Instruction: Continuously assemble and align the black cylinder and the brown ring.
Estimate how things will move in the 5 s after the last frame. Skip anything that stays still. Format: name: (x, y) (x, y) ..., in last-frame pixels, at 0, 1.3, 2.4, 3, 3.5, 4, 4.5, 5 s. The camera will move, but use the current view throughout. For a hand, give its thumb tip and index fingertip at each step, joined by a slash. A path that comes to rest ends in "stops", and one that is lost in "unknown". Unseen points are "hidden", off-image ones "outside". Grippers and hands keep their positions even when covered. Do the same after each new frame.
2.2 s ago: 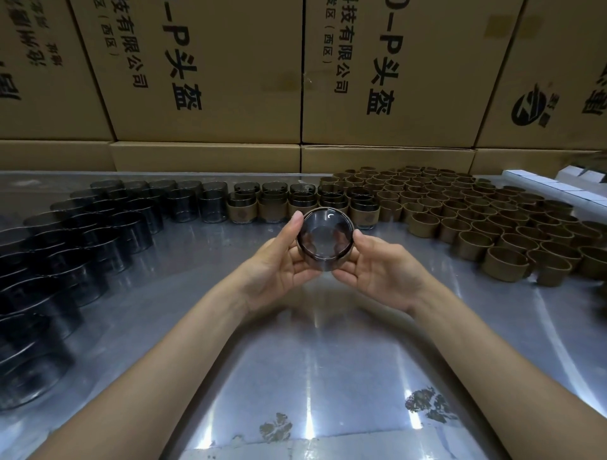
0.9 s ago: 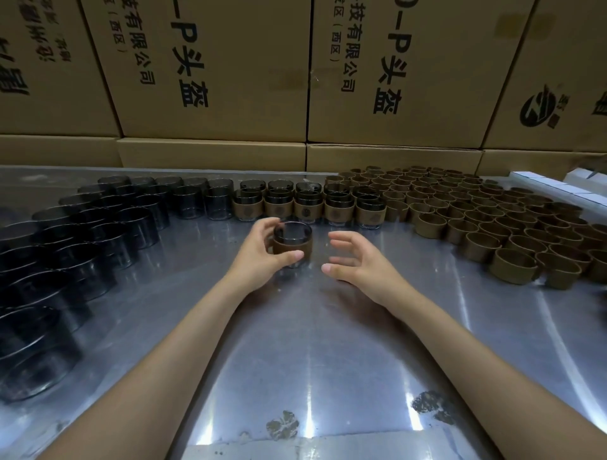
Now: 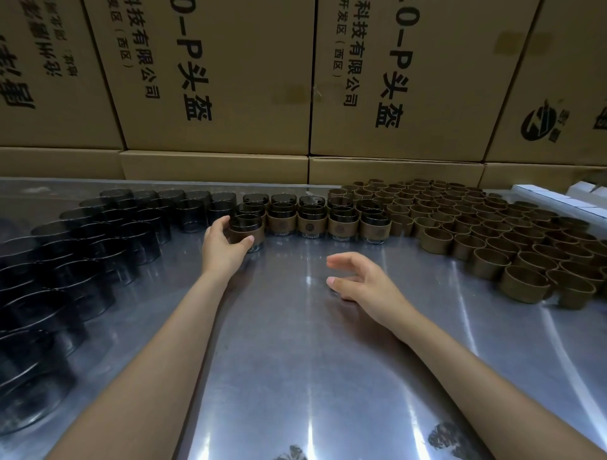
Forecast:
black translucent cylinder: (221, 210) hidden (325, 253) (331, 270) stops
brown ring: (436, 240) (436, 240) (436, 240) (436, 240) (436, 240) (424, 232) (381, 220) (362, 247)
left hand: (250, 234)/(226, 213) (220, 230)/(213, 217) (308, 242)/(322, 244) (305, 271)/(320, 255) (296, 263)/(310, 259) (298, 266)/(311, 264) (304, 251)/(306, 231) (347, 258)/(339, 230)
right hand: (327, 277)/(325, 258) (330, 272)/(324, 262) (320, 269)/(327, 251) (324, 278)/(336, 262) (410, 260)/(425, 246) (424, 247)/(431, 243) (386, 230)/(386, 229) (347, 240)/(351, 233)

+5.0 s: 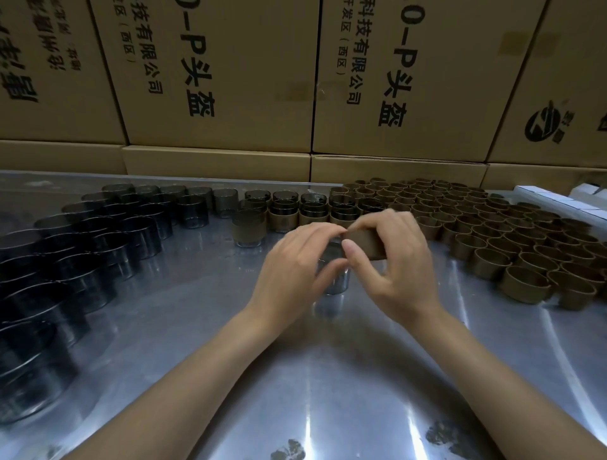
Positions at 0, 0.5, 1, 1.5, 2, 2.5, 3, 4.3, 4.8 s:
black translucent cylinder: (333, 269) (333, 269) (333, 269) (327, 270) (325, 270) (333, 254) (333, 261) (341, 270) (325, 276)
brown ring: (363, 244) (341, 235) (342, 252) (328, 247) (327, 247) (336, 243) (335, 251) (341, 250) (325, 281)
left hand: (348, 255)/(340, 228) (327, 239)/(330, 244) (336, 246)/(343, 226) (315, 234)/(327, 247) (322, 244)/(330, 243) (318, 228)/(331, 240) (309, 234)/(322, 247) (296, 210)/(340, 252) (342, 291)/(318, 265)
right hand: (349, 237)/(353, 230) (343, 244)/(341, 215) (353, 238)/(337, 225) (332, 252)/(327, 228) (338, 246)/(327, 235) (351, 236)/(334, 239) (356, 234)/(331, 238) (369, 222)/(327, 245) (329, 268)/(330, 265)

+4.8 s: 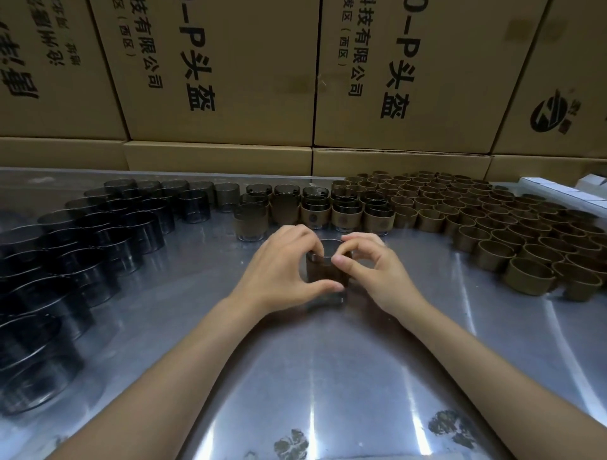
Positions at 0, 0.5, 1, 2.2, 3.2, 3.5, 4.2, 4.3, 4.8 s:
black translucent cylinder: (327, 268) (302, 238) (284, 223) (281, 219) stops
brown ring: (326, 272) (304, 241) (286, 226) (281, 224) stops
black translucent cylinder: (194, 206) (194, 206) (194, 206) (195, 198) (319, 247) (326, 248) (325, 267) stops
brown ring: (469, 239) (469, 239) (469, 239) (469, 239) (469, 239) (469, 239) (446, 238) (443, 238) (426, 238)
left hand: (344, 283)/(320, 258) (306, 240)/(300, 227) (284, 224)/(285, 208) (207, 223)/(204, 218) (307, 235)/(313, 213) (299, 237)/(314, 233) (296, 236)/(310, 249) stops
right hand: (331, 261)/(332, 258) (343, 240)/(348, 230) (344, 240)/(350, 231) (348, 239)/(351, 230) (311, 278)/(321, 238) (319, 259)/(330, 240) (430, 247)/(431, 233) (442, 250)/(448, 236) (418, 239)/(408, 232)

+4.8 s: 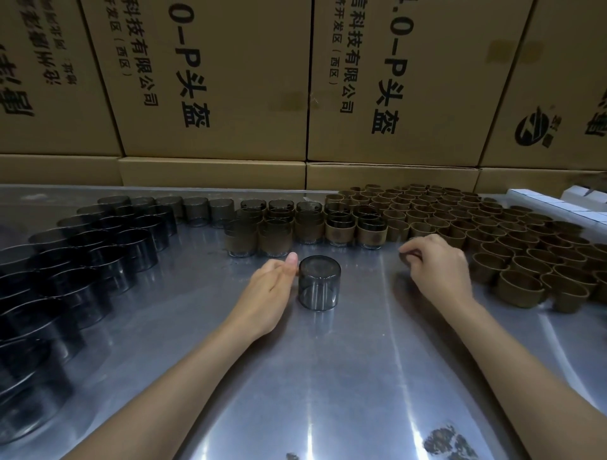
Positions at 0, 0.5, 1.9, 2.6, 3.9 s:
black translucent cylinder: (319, 283) (319, 283) (320, 286) (316, 279) (326, 266)
brown ring: (417, 252) (327, 261) (319, 260) (318, 255) (326, 261)
left hand: (292, 253)/(304, 267) (324, 278)/(320, 243) (313, 258)/(323, 252) (305, 255)/(315, 255) (305, 256)/(327, 262)
right hand: (410, 253)/(400, 246) (316, 269)/(308, 239) (334, 257)/(320, 253) (330, 254)/(314, 260) (351, 269)/(315, 263)

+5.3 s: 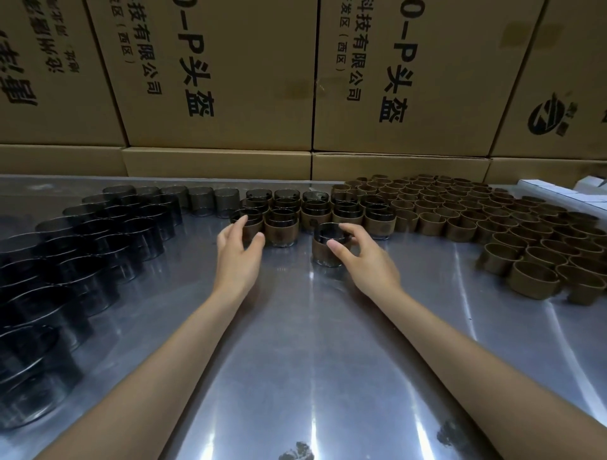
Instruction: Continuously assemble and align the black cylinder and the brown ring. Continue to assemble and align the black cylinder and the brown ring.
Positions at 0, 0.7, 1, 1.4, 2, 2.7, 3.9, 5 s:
black translucent cylinder: (330, 245) (318, 229) stops
brown ring: (328, 251) (317, 235) stops
brown ring: (499, 258) (499, 258) (499, 258) (499, 258) (445, 271) (430, 271) stops
bunch of brown rings: (549, 270) (549, 270) (549, 270) (549, 271) (506, 289) (497, 289) stops
brown split ring: hidden hidden hidden hidden (567, 254) (525, 245) (457, 229) hidden
left hand: (259, 231)/(247, 212) (254, 238)/(233, 211) (254, 236)/(231, 210) (254, 239)/(234, 213) (256, 239)/(233, 213) (256, 238)/(235, 213) (258, 239)/(235, 213) (234, 233)/(222, 215)
right hand: (330, 236)/(340, 220) (317, 223)/(338, 232) (325, 226)/(331, 238) (510, 209)/(536, 199) (472, 258)/(463, 243) (514, 236)/(509, 238) (472, 223)/(471, 214) (339, 235)/(337, 239)

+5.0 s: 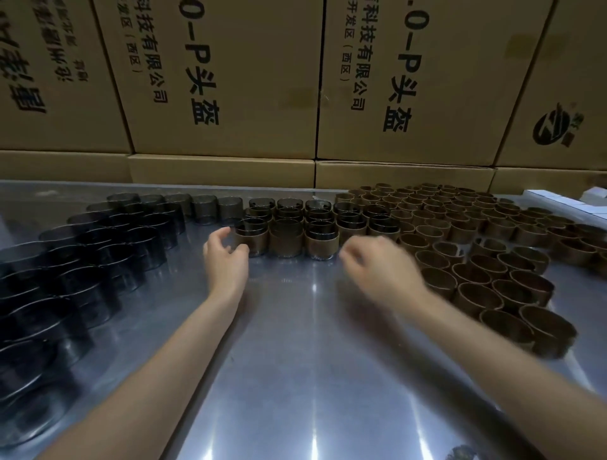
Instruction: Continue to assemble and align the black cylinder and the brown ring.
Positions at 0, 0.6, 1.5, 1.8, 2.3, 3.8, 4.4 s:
black translucent cylinder: (230, 210) (231, 207) (205, 245) (296, 254) (326, 270) (328, 280) (328, 280)
brown ring: (436, 284) (436, 284) (436, 284) (436, 284) (436, 284) (372, 281) (339, 263)
left hand: (237, 243)/(225, 225) (232, 232)/(236, 218) (227, 253)/(220, 238) (290, 262)/(296, 241) (308, 283)/(315, 268) (318, 293)/(312, 265) (321, 258)/(318, 240)
right hand: (343, 248)/(341, 252) (296, 282)/(295, 277) (297, 282)/(294, 277) (298, 260)/(305, 238) (304, 272)/(323, 242) (366, 289)/(366, 250) (316, 276)/(326, 247)

